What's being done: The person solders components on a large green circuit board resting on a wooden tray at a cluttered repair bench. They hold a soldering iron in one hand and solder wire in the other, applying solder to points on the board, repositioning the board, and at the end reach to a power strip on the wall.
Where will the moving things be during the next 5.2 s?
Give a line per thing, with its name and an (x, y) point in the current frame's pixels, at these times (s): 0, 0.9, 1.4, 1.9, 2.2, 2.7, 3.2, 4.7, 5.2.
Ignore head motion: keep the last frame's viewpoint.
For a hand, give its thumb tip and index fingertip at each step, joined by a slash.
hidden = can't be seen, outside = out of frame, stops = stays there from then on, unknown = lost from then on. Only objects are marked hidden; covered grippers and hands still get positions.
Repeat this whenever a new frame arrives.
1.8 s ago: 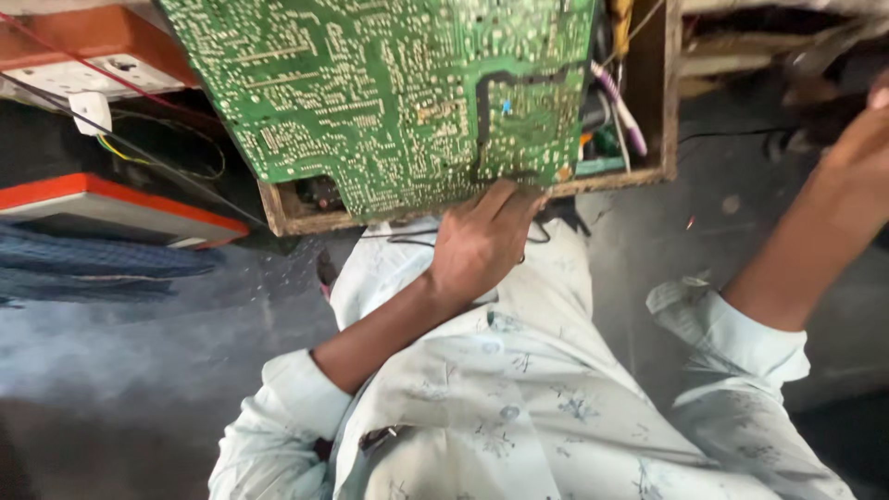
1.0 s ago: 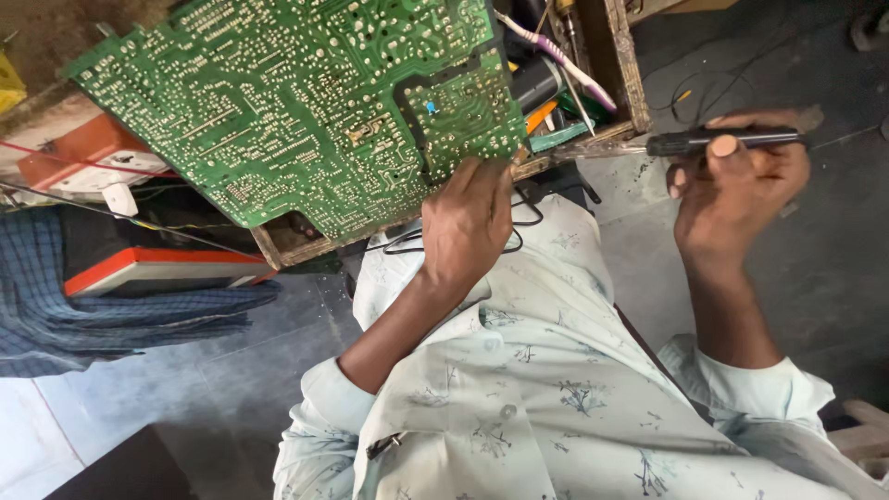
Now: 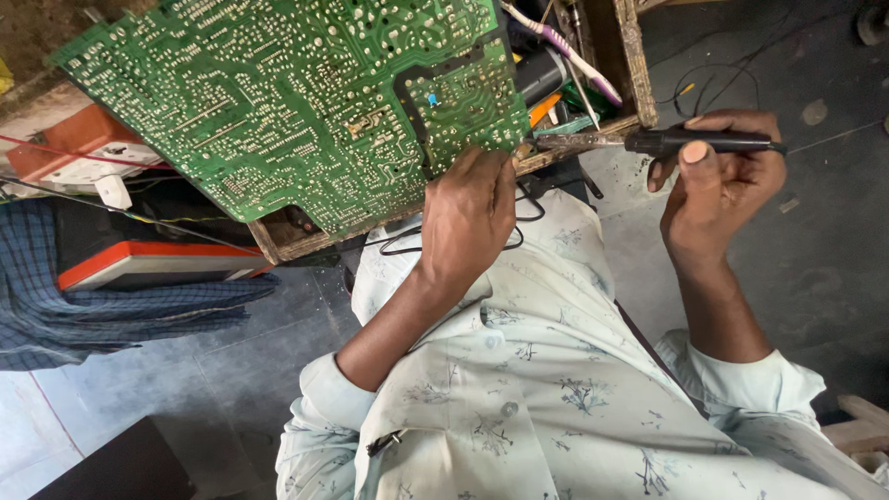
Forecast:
black-handled soldering iron: (653, 142) (639, 157) (646, 152) (653, 143) (655, 141) (657, 138) (663, 136) (650, 153) (651, 149)
left hand: (507, 165)/(507, 160) (500, 160)/(499, 158) (501, 158)/(500, 156) (501, 157)/(500, 155) (500, 156)/(499, 155) (501, 164)/(501, 150) (507, 164)/(506, 149) (517, 157)/(514, 143) (519, 155)/(515, 138)
right hand: (693, 150)/(706, 131) (664, 170)/(687, 143) (675, 167)/(699, 137) (687, 158)/(704, 135) (690, 156)/(709, 128) (692, 153)/(711, 125) (697, 152)/(717, 123) (678, 168)/(697, 138) (680, 161)/(694, 135)

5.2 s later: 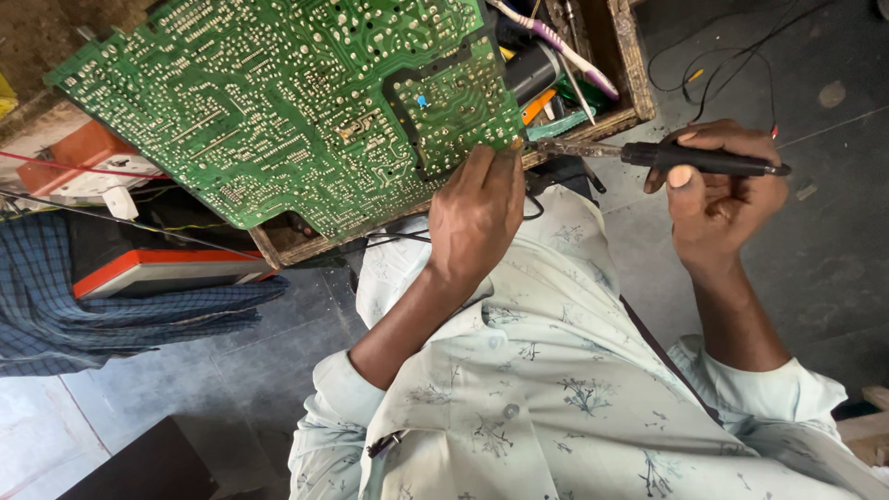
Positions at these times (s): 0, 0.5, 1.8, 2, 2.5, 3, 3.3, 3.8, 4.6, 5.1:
black-handled soldering iron: (653, 154) (647, 169) (661, 163) (655, 166) (653, 168) (652, 169) (649, 166) (647, 165) (655, 164) (641, 169)
right hand: (682, 166)/(697, 138) (650, 184)/(686, 155) (669, 173)/(696, 154) (665, 174)/(694, 155) (664, 178)/(690, 161) (661, 178)/(687, 160) (659, 173)/(684, 160) (651, 174)/(681, 157) (669, 171)/(695, 151) (651, 178)/(676, 162)

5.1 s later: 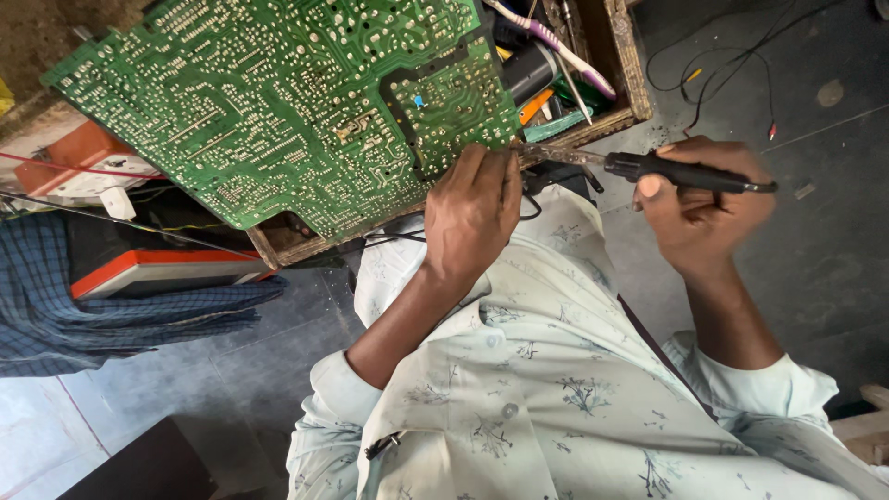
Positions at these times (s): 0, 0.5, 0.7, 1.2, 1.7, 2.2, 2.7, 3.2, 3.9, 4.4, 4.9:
black-handled soldering iron: (639, 167) (635, 166) (634, 166) (654, 153) (654, 152) (695, 132) (713, 126) (691, 115) (700, 99) (665, 104) (592, 120)
thin black cable: (529, 217) (528, 217) (527, 217) (528, 215) (527, 213) (519, 215) (511, 216) (510, 215) (504, 216) (499, 216) (492, 217)
left hand: (516, 162)/(508, 160) (514, 162)/(509, 155) (514, 160)/(509, 154) (513, 159)/(508, 154) (512, 158)/(507, 151) (506, 175)/(498, 152) (499, 187)/(490, 172) (494, 184)/(488, 172) (491, 183)/(486, 167) (489, 183)/(486, 170) (478, 193)/(469, 180)
right hand: (650, 175)/(675, 159) (646, 174)/(675, 152) (643, 174)/(671, 151) (661, 164)/(691, 142) (675, 163)/(706, 137) (726, 136)/(749, 132) (750, 128)/(762, 123) (755, 92)/(730, 111) (759, 70)/(717, 123) (743, 79)/(698, 106) (643, 102)/(630, 122)

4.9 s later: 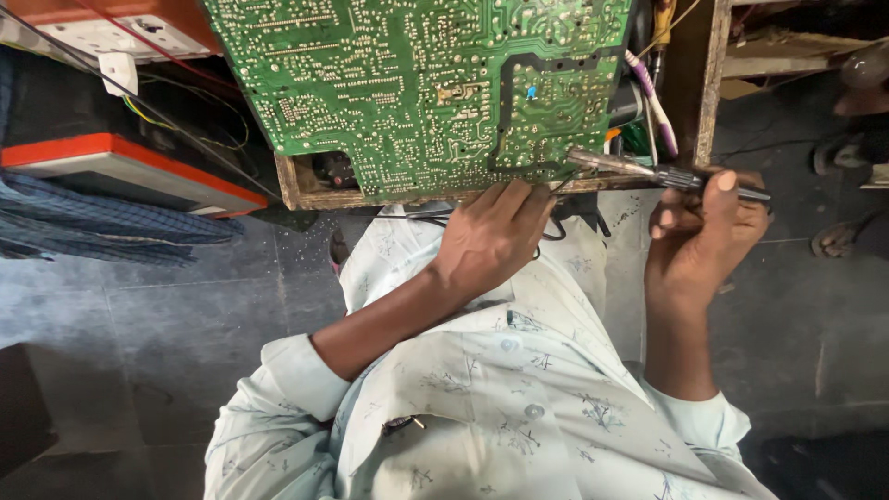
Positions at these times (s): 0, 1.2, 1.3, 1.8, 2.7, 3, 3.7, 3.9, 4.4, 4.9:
black-handled soldering iron: (672, 176) (655, 174) (654, 176) (652, 174) (658, 180) (643, 213) (608, 235) (614, 232) (621, 228) (626, 233)
left hand: (547, 207)/(546, 192) (537, 204)/(533, 197) (537, 204)/(533, 197) (536, 204)/(534, 195) (534, 203)/(532, 197) (537, 204)/(533, 198) (536, 207)/(529, 206) (536, 206)/(531, 202) stops
right hand: (732, 176)/(704, 190) (706, 173)/(691, 190) (705, 175)/(690, 189) (706, 173)/(688, 183) (707, 184)/(697, 191) (658, 231)/(680, 215) (611, 258)/(638, 241) (621, 258)/(647, 237) (625, 260)/(650, 234) (634, 261)/(657, 236)

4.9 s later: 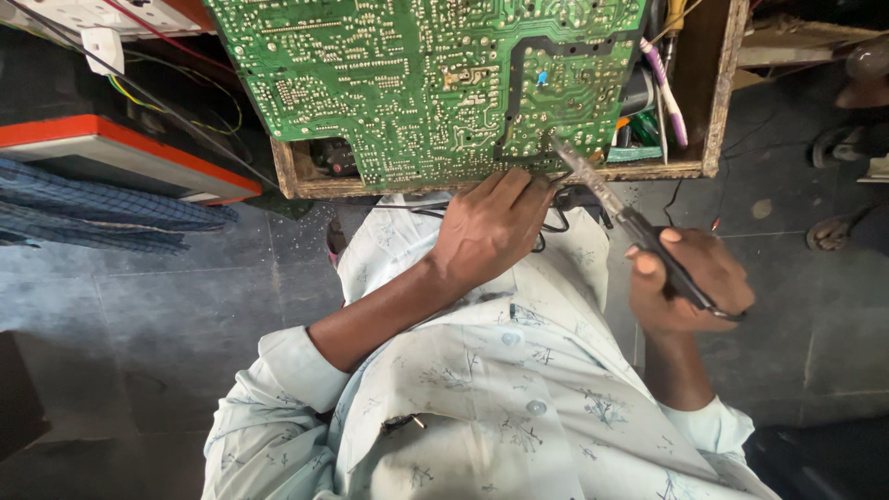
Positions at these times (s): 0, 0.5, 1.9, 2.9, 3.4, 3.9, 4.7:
black-handled soldering iron: (638, 229) (645, 214) (789, 177) (874, 76) outside (863, 3) (853, 12)
thin black cable: (556, 228) (556, 228) (556, 228) (557, 223) (539, 195) (511, 205) (511, 205)
left hand: (546, 198)/(543, 190) (546, 197)/(544, 185) (548, 197)/(546, 184) (550, 196)/(557, 180) (577, 231)/(594, 221) (571, 258)/(601, 249) (570, 275)/(604, 265)
right hand: (646, 258)/(669, 233) (651, 242)/(676, 219) (846, 203)/(805, 205) outside/(879, 111) outside outside/(866, 21) (874, 44)/(825, 36)

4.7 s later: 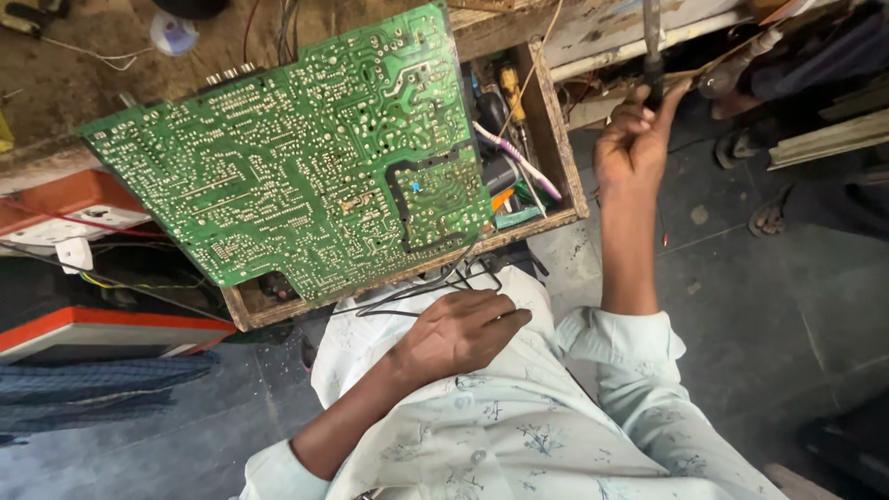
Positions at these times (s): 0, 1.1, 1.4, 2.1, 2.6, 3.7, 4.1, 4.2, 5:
black-handled soldering iron: (653, 69) (543, 287) (509, 286) (506, 281) (512, 282) (556, 300) (558, 290) (557, 291) (557, 279)
green-handled wire cutters: (524, 193) (524, 193) (524, 193) (532, 205) (538, 183) (719, 318) (570, 407) (543, 390) (513, 336)
left hand: (502, 332)/(523, 317) (568, 310)/(575, 296) (545, 316)/(544, 309) (539, 311)/(539, 303) (539, 313)/(540, 305) (562, 337)/(531, 334) (565, 323)/(557, 329) (563, 322)/(559, 326) (561, 310)/(555, 310)
right hand: (678, 86)/(643, 89) (586, 309)/(552, 313) (570, 232)/(568, 219) (552, 212)/(546, 187) (571, 147)/(569, 151) (783, 290)/(780, 277) (625, 440)/(573, 400) (601, 436)/(545, 392) (534, 350)/(504, 322)

